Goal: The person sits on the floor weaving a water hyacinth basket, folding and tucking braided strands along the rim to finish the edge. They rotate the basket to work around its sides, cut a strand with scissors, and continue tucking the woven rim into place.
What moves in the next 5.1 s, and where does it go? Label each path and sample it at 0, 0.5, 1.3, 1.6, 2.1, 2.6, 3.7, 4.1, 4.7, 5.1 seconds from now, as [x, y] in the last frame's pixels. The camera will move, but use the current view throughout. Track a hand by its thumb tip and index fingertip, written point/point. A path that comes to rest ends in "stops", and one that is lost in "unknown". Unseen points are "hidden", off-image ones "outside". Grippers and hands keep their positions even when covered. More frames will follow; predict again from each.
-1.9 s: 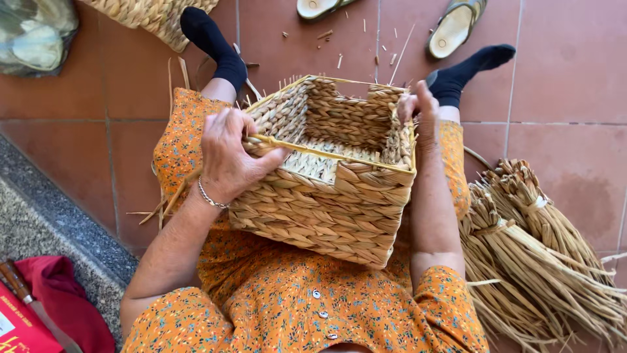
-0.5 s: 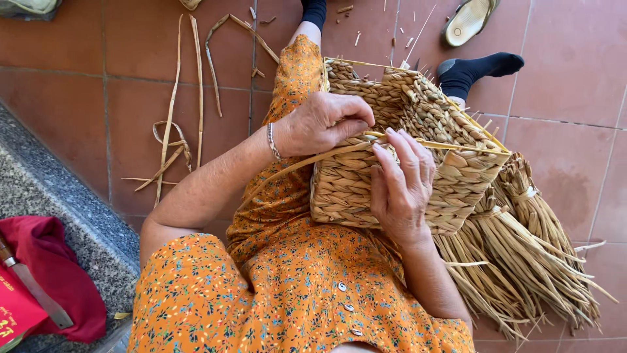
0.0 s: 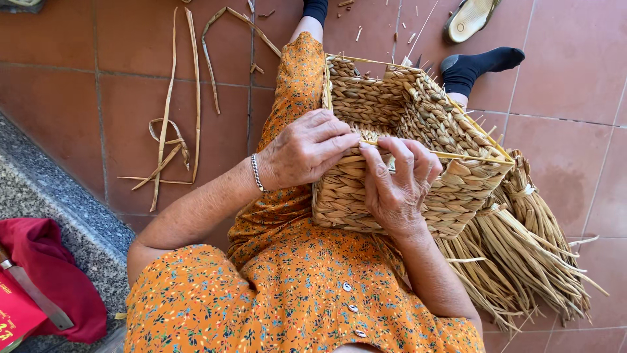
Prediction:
woven water hyacinth basket: [404, 152] [406, 155] [405, 154] [411, 163] [418, 167] [421, 171] [437, 179] [423, 172] [443, 181] [457, 182]
water hyacinth weaving strand: [333, 160] [322, 171] [313, 174] [314, 184] [326, 188] [468, 227] [455, 186] [439, 164] [407, 140] [406, 127]
left hand: [347, 153]/[358, 135] [346, 153]/[350, 136] [344, 154]/[345, 138] [351, 145]/[356, 140] [372, 140]/[377, 136] [396, 168]/[401, 154] [420, 156]/[428, 138] [404, 135]/[421, 129] [409, 111]/[411, 117] [396, 105]/[400, 99]
right hand: [373, 163]/[365, 145] [374, 166]/[365, 151] [369, 169]/[360, 151] [371, 173]/[364, 160] [353, 184]/[352, 173] [431, 175]/[443, 184] [446, 196]/[476, 194] [409, 221]/[424, 215] [412, 188]/[421, 190] [434, 202]/[444, 204]

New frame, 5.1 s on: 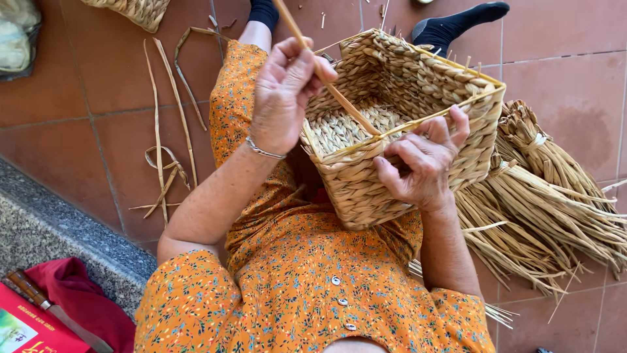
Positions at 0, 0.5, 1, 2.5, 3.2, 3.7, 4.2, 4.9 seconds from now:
woven water hyacinth basket: [397, 127] [409, 131] [397, 133] [394, 135] [401, 133] [395, 140] [409, 136] [410, 134]
water hyacinth weaving strand: [323, 80] [346, 130] [362, 162] [368, 166] [411, 203] [355, 217] [377, 232] [340, 101]
left hand: [303, 57]/[308, 51] [300, 69]/[308, 64] [356, 167]/[363, 163] [363, 169]/[362, 167] [368, 177]/[376, 152] [367, 179]/[368, 164] [378, 184]/[385, 170] [347, 105]/[342, 88]
right hand: [378, 155]/[389, 155] [390, 170]/[406, 165] [376, 185]/[371, 176] [372, 175]/[377, 174] [483, 247]/[473, 249] [333, 311]/[339, 304] [410, 161]/[419, 149] [384, 160]/[384, 147]

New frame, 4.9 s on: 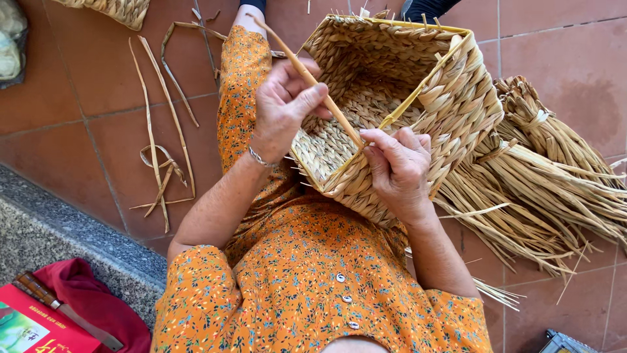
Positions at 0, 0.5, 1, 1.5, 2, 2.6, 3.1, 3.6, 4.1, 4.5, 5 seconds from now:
water hyacinth weaving strand: [313, 83] [326, 108] [334, 122] [332, 127] [335, 133] [343, 129] [355, 145] [397, 206] [366, 210] [364, 213] [303, 135]
left hand: [321, 88]/[314, 68] [304, 94]/[300, 70] [335, 133]/[340, 130] [343, 152]/[349, 143] [349, 157]/[357, 151] [349, 150]/[356, 148] [340, 139]/[349, 134] [350, 173]/[348, 135] [355, 174]/[356, 156] [357, 167]/[355, 160] [337, 146]/[343, 143]
right hand: [365, 146]/[363, 133] [361, 171]/[359, 162] [347, 179]/[358, 161] [347, 179]/[357, 164] [349, 175]/[359, 164] [354, 167]/[369, 159] [371, 179]/[382, 179] [461, 237]/[453, 236] [398, 284]/[405, 280] [395, 295]/[398, 288] [368, 172]/[376, 170]

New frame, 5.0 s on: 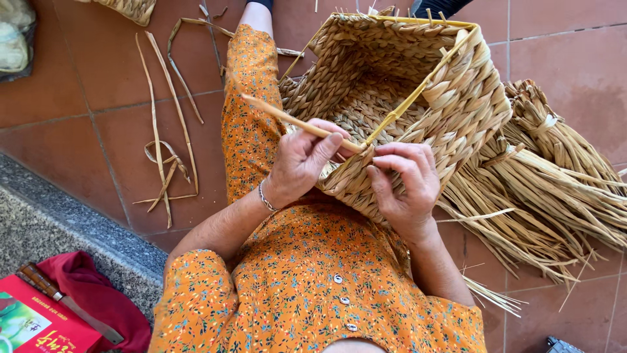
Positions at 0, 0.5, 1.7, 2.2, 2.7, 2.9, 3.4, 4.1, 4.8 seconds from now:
water hyacinth weaving strand: [304, 126] [294, 111] [331, 129] [331, 133] [334, 140] [333, 140] [334, 141] [373, 189] [366, 211]
left hand: [338, 137]/[344, 135] [336, 132]/[343, 135] [318, 109]/[334, 119] [325, 129]/[324, 128] [342, 149]/[341, 140] [345, 155]/[343, 143] [344, 154]/[350, 143] [352, 175]/[354, 136] [354, 178]/[355, 142]
right hand: [369, 165]/[377, 162] [360, 171]/[361, 157] [360, 177]/[358, 168] [358, 177]/[358, 168] [357, 175]/[362, 167] [354, 175]/[364, 168] [354, 167]/[358, 170] [414, 218]/[415, 219] [388, 288]/[396, 284]

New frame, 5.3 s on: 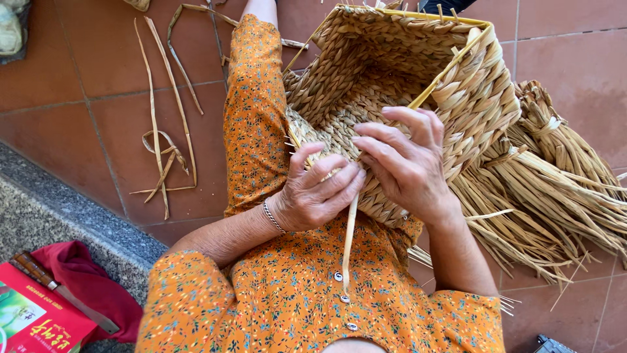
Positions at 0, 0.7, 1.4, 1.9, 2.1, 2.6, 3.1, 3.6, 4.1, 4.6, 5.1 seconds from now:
water hyacinth weaving strand: [350, 235] [312, 114] [329, 141] [331, 147] [331, 148] [333, 146] [334, 147] [368, 195] [363, 204] [308, 133] [306, 133]
left hand: [353, 190]/[359, 176] [316, 113]/[306, 82] [314, 126]/[319, 120] [331, 152]/[329, 143] [336, 162]/[331, 151] [344, 164]/[344, 153] [341, 163]/[348, 149] [336, 154]/[344, 142] [350, 181]/[345, 166] [341, 163]/[345, 166] [344, 163]/[356, 153]
right hand: [364, 151]/[362, 137] [362, 154]/[361, 138] [340, 198]/[348, 174] [336, 200]/[351, 172] [337, 200]/[354, 172] [334, 197]/[356, 172] [350, 174]/[356, 170] [406, 229]/[407, 228] [400, 260]/[400, 255] [373, 171]/[383, 166] [365, 173]/[363, 162]

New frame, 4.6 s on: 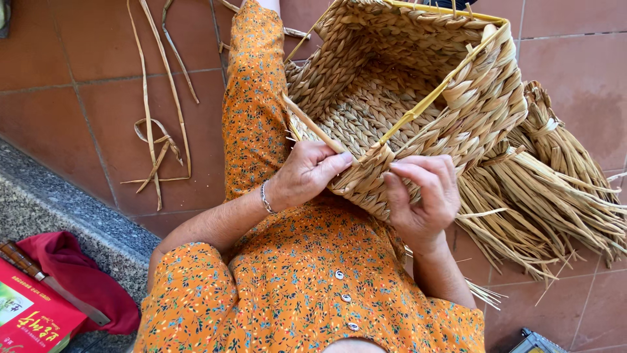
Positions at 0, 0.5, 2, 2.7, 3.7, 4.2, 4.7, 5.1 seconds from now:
water hyacinth weaving strand: [315, 127] [314, 127] [317, 128] [336, 150] [336, 154] [336, 155] [338, 153] [344, 163]
left hand: [348, 159]/[352, 162] [351, 160]/[364, 149] [322, 132]/[314, 84] [325, 137]/[330, 126] [341, 165]/[342, 152] [341, 169]/[345, 154] [345, 165]/[350, 156] [334, 161]/[341, 151]
right hand: [384, 169]/[395, 164] [374, 170]/[374, 159] [363, 188]/[359, 177] [336, 207]/[355, 180] [338, 200]/[354, 180] [349, 184]/[360, 176] [350, 183]/[359, 176] [367, 187]/[376, 187]

